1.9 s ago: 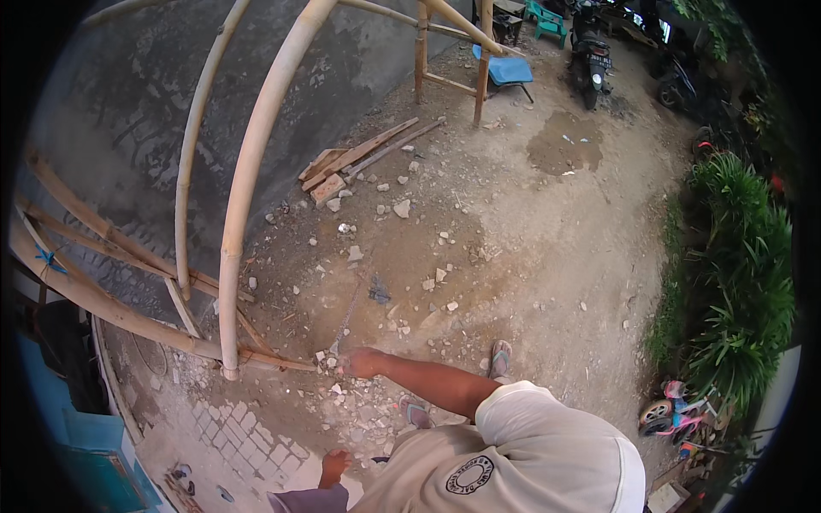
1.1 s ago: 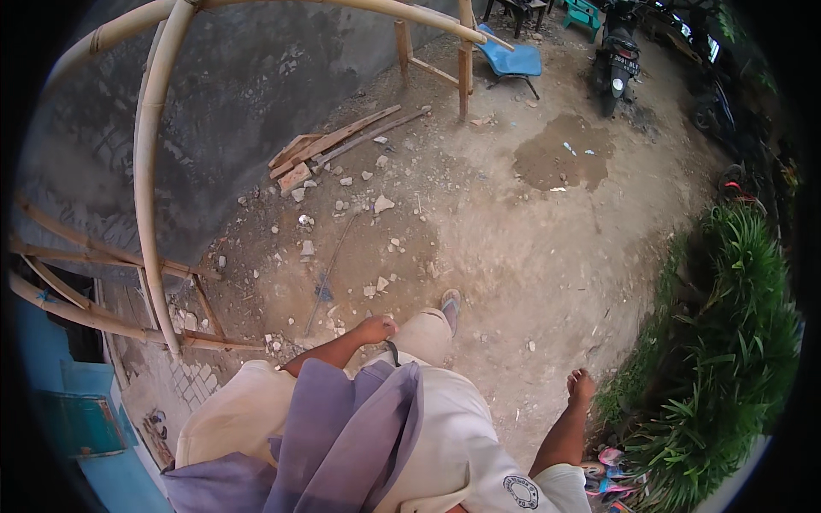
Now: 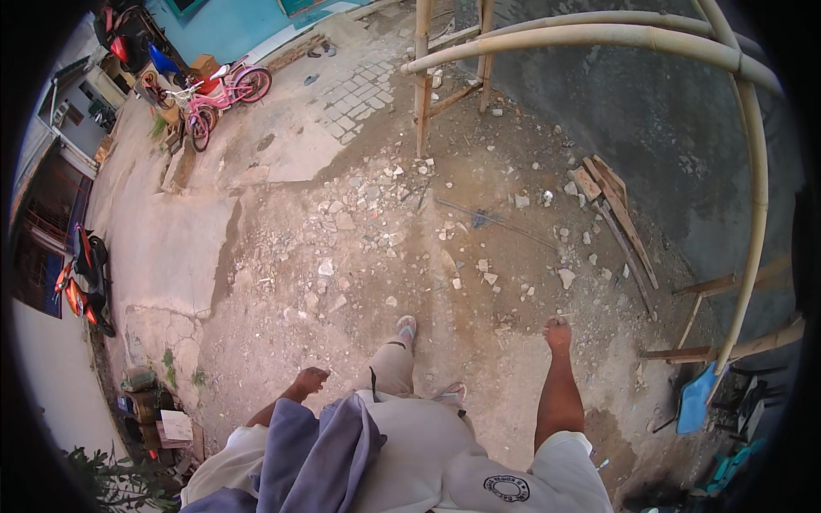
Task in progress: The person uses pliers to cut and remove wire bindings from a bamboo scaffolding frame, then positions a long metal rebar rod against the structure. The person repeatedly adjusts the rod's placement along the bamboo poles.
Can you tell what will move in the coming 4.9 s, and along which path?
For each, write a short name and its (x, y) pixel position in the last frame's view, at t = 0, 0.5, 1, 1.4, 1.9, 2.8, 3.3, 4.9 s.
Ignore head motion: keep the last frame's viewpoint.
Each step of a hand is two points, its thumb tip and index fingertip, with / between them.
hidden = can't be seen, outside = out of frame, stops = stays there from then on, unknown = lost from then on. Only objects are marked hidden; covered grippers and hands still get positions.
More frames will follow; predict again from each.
left hand: (329, 370)/(326, 377) (297, 294)/(299, 299) (320, 245)/(317, 250) (320, 224)/(310, 220) (323, 214)/(314, 213) (259, 159)/(257, 164) (276, 125)/(275, 131) (330, 40)/(327, 47)
right hand: (551, 320)/(550, 321) (375, 332)/(382, 332) (420, 237)/(435, 239) (415, 200)/(428, 200) (411, 205)/(427, 212) (345, 183)/(348, 192) (324, 137)/(329, 146) (266, 85)/(269, 90)

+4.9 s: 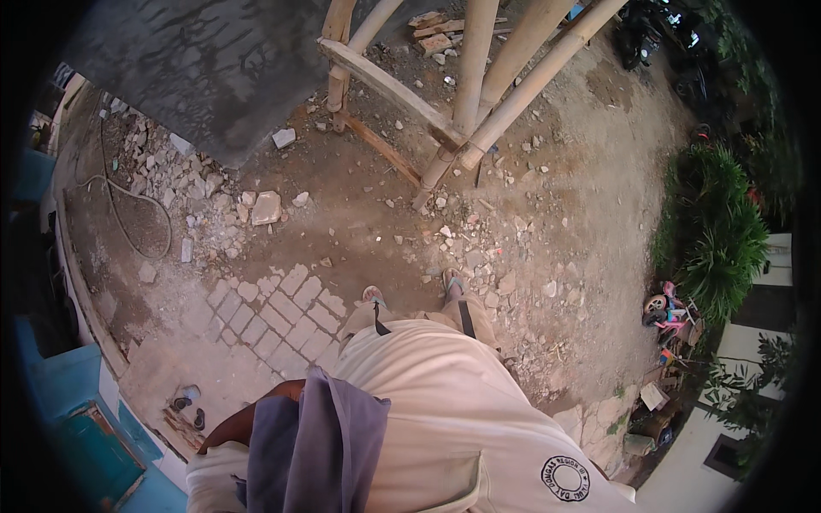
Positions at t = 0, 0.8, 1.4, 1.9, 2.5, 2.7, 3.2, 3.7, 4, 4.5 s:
blue-handled pliers: hidden (461, 354) (435, 214) (429, 205) (455, 199) (452, 194) (458, 175) (436, 227) (432, 241) (457, 262)
rusty binding wire: hidden hidden hidden (430, 185) (430, 185) (430, 185) (426, 182) (420, 203) (428, 215) (428, 235)
left hand: (325, 366)/(331, 371) (340, 354)/(331, 356) (424, 79)/(415, 77) (425, 66)/(409, 68) (432, 70)/(414, 74) (434, 69)/(419, 73) (425, 62)/(415, 65) (413, 58)/(401, 62) (413, 77)/(402, 71) (428, 241)/(425, 232)
right hand: (514, 419)/(507, 414) (472, 369)/(474, 376) (432, 215)/(437, 214) (425, 204)/(423, 203) (455, 204)/(459, 199) (460, 204)/(461, 195) (476, 170)/(474, 167) (436, 235)/(436, 239) (429, 251)/(423, 254) (461, 273)/(453, 275)

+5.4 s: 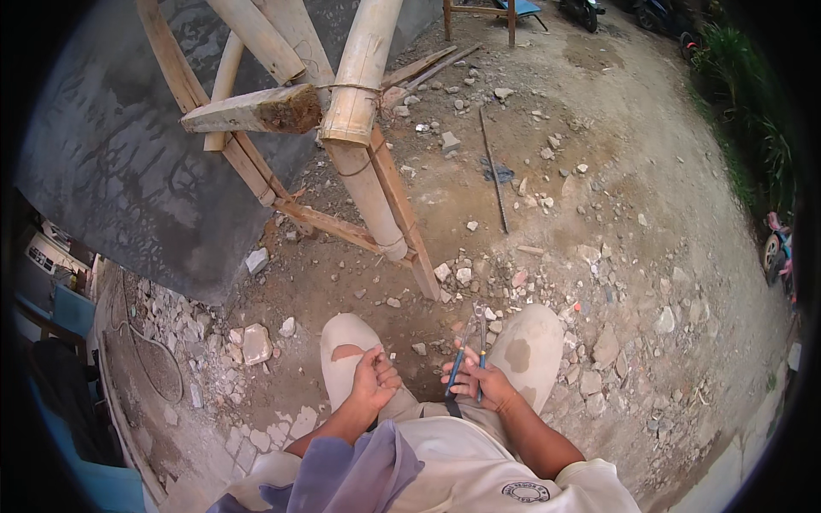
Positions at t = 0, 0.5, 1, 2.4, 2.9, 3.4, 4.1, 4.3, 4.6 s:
blue-handled pliers: (471, 349) (461, 336) (486, 348) (438, 273) (416, 273) (452, 243) (444, 276) (424, 275) (411, 274)
rusty binding wire: (377, 360) (392, 353) (407, 345) hidden hidden hidden hidden hidden hidden
left hand: (378, 343)/(380, 356) (431, 417)/(429, 417) (397, 327)/(399, 338) (390, 173)/(363, 160) stops
right hand: (466, 361)/(456, 347) (460, 349)/(453, 336) (492, 347)/(483, 338) (437, 298)/(441, 277) (410, 288)/(414, 290) (458, 256)/(467, 242) (453, 290)/(449, 281) (422, 297)/(425, 272) (408, 284)/(413, 270)

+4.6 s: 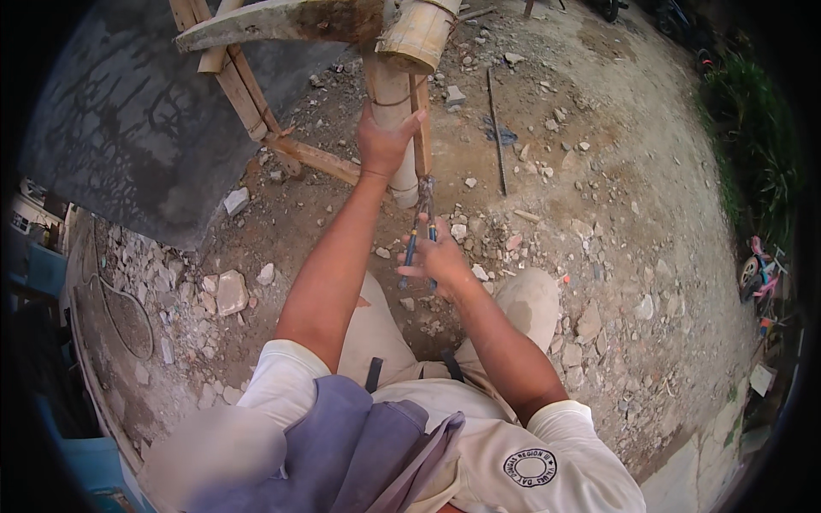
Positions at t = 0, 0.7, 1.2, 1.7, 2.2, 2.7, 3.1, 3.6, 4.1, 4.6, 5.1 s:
blue-handled pliers: (422, 224) (463, 217) (465, 182) (455, 135) (499, 198) (509, 340) (477, 431) outside (356, 503) (414, 509) (561, 464)
rusty binding wire: hidden hidden hidden hidden hidden hidden (419, 410) (276, 507) hidden hidden hidden
left hand: (423, 115)/(392, 95) (442, 168)/(449, 182) (432, 177)/(393, 168) (423, 134)/(392, 110) (419, 136)/(371, 111) (473, 223)/(468, 206) (428, 364)/(416, 370) outside/(300, 501) (138, 490)/(156, 484) (151, 426)/(169, 425) (269, 415)/(279, 427)
right hand: (420, 235)/(423, 221) (474, 224)/(482, 205) (494, 183)/(504, 181) (473, 137)/(477, 137) (501, 214)/(507, 227) (525, 359)/(528, 354) (491, 448)/(506, 449) outside outside/(369, 509) outside (552, 484)/(547, 480)

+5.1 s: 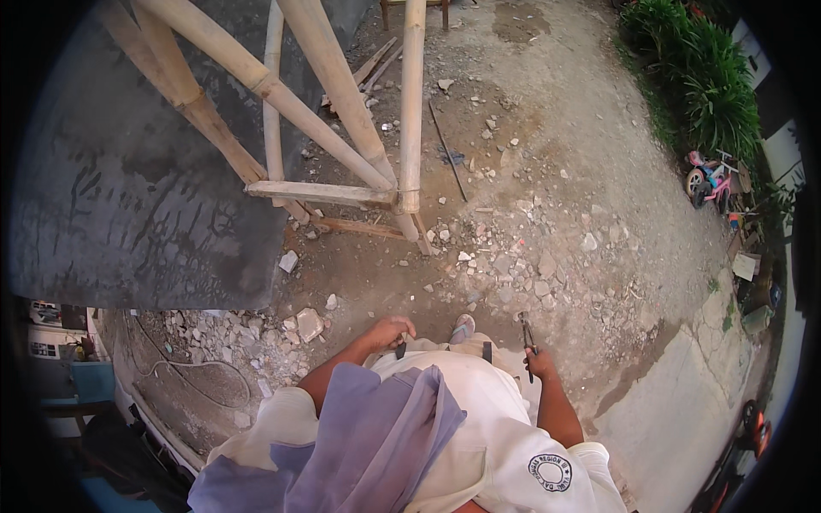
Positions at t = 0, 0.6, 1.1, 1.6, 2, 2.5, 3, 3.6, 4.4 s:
blue-handled pliers: (529, 341) (529, 316) (461, 235) (417, 234) (409, 239) (418, 236) (425, 140) (525, 195) (551, 110)
rusty binding wire: hidden hidden hidden hidden hidden hidden (458, 290) (478, 188) (494, 74)
left hand: (407, 331)/(410, 334) (468, 269)/(468, 263) (457, 267)/(446, 281) (437, 298)/(427, 315) (408, 315)/(400, 327) (407, 299)/(398, 309) (454, 283)/(449, 297) (483, 164)/(481, 158) (487, 69)/(488, 73)
right hand: (527, 351)/(527, 352) (528, 327)/(530, 319) (468, 247)/(467, 229) (425, 251)/(427, 236) (409, 254)/(417, 238) (423, 241)/(429, 242) (435, 146)/(437, 148) (534, 199)/(544, 201) (557, 112)/(552, 124)

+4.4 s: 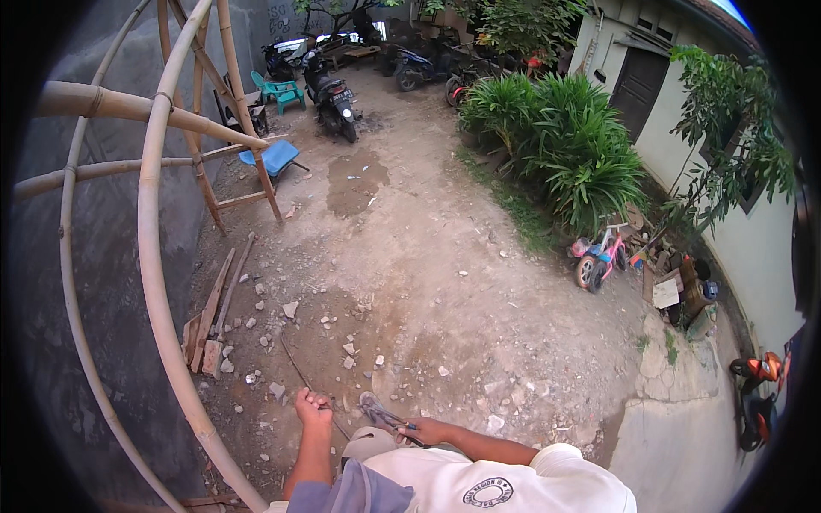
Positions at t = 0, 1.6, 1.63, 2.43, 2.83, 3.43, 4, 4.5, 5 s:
blue-handled pliers: (393, 421) (435, 355) (437, 356) (448, 361) (478, 436) (442, 449) outside outside outside
rusty binding wire: (314, 394) (317, 342) (308, 339) hidden hidden hidden hidden hidden hidden
left hand: (305, 388)/(308, 398) (293, 331)/(310, 340) (283, 328)/(303, 336) (366, 420)/(364, 427) (377, 501)/(381, 501) outside outside unknown
right hand: (400, 428)/(399, 433) (440, 364)/(443, 365) (439, 365)/(442, 366) (455, 371)/(456, 370) (478, 438)/(482, 435) (460, 461)/(460, 454) outside outside outside

